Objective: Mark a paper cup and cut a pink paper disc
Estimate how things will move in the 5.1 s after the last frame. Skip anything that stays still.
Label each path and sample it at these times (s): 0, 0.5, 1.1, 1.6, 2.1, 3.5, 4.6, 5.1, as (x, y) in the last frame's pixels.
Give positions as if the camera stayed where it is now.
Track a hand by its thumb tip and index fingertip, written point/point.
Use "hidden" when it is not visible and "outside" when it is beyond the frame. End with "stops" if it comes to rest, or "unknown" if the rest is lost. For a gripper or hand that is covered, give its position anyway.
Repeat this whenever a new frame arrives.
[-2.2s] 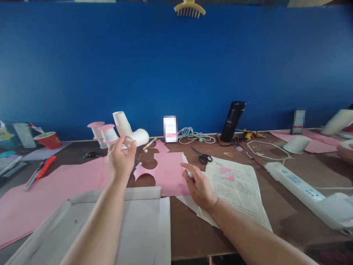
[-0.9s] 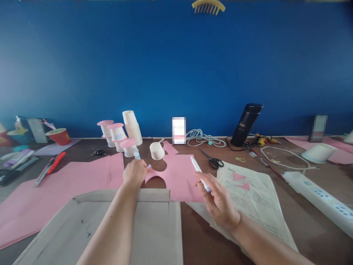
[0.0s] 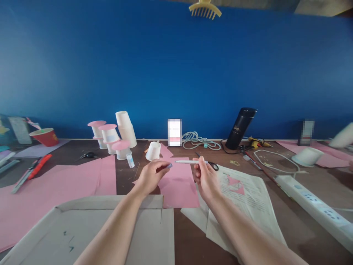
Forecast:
white marker pen: (189, 162) (186, 165) (182, 169) (186, 171) (172, 164) (198, 157) stops
small blue pen cap: (170, 166) (170, 168) (171, 172) (174, 173) (163, 166) hidden hidden hidden
black-handled scissors: (212, 165) (212, 165) (212, 165) (212, 165) (205, 162) (213, 149) (207, 160) (201, 160)
pink paper sheet with round cutouts: (178, 183) (178, 183) (178, 183) (178, 183) (178, 183) (183, 183) (174, 149) (156, 142)
left hand: (169, 167)/(171, 164) (169, 169)/(171, 167) (172, 172)/(174, 170) (175, 174)/(177, 174) (162, 167)/(163, 165) (166, 171)/(163, 174) (160, 156)/(154, 150) (159, 156)/(157, 158)
right hand: (201, 156)/(195, 159) (197, 157)/(192, 163) (191, 161)/(188, 165) (191, 162)/(188, 167) (208, 159)/(209, 156) (215, 154)/(211, 148) (196, 161)/(198, 156) (194, 161)/(192, 155)

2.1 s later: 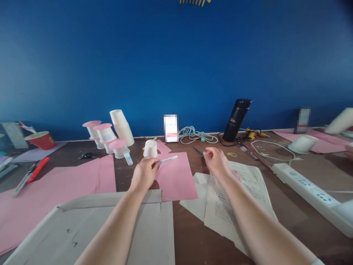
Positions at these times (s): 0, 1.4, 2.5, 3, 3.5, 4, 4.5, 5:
white marker pen: (167, 159) (191, 151) stops
black-handled scissors: (201, 155) (208, 142) (201, 153) (196, 153) (183, 164) stops
pink paper sheet with round cutouts: (175, 177) (178, 176) (166, 144) (147, 138) (146, 137) (147, 137) (151, 139) (152, 140)
left hand: (158, 163)/(160, 161) (162, 167)/(160, 170) (155, 152)/(150, 147) (154, 152)/(153, 155) (149, 151)/(147, 152) (151, 151)/(149, 151) (153, 151)/(152, 151) (154, 152)/(153, 152)
right hand: (204, 152)/(205, 149) (209, 146)/(206, 141) (191, 155)/(193, 150) (189, 155)/(187, 149) (176, 170)/(175, 159) (176, 171)/(175, 161) (176, 169)/(175, 160) (178, 166)/(175, 159)

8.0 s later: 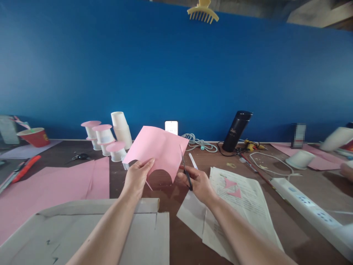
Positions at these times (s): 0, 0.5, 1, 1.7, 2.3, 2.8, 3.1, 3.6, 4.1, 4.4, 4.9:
black-handled scissors: (186, 170) (185, 171) (186, 170) (186, 170) (183, 171) (183, 171) (182, 173) stops
left hand: (155, 159)/(153, 158) (154, 159)/(152, 159) (156, 159)/(153, 162) (154, 159)/(153, 158) (150, 157)/(151, 155) (149, 157)/(150, 155) (148, 156)/(149, 155) (145, 156)/(147, 154) stops
right hand: (179, 176)/(176, 166) (178, 176)/(176, 167) (178, 174)/(176, 168) (178, 173)/(175, 169) (176, 176)/(174, 168) (176, 177)/(174, 169) (175, 178)/(173, 171) (174, 180)/(173, 172) stops

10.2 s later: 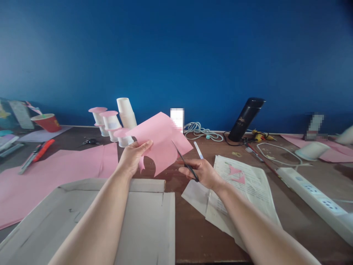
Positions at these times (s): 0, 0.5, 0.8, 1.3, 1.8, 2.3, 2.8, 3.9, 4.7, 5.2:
pink paper sheet with round cutouts: (161, 139) (162, 140) (162, 140) (161, 140) (161, 143) (161, 143) (161, 142) (161, 145) (165, 145) (167, 144)

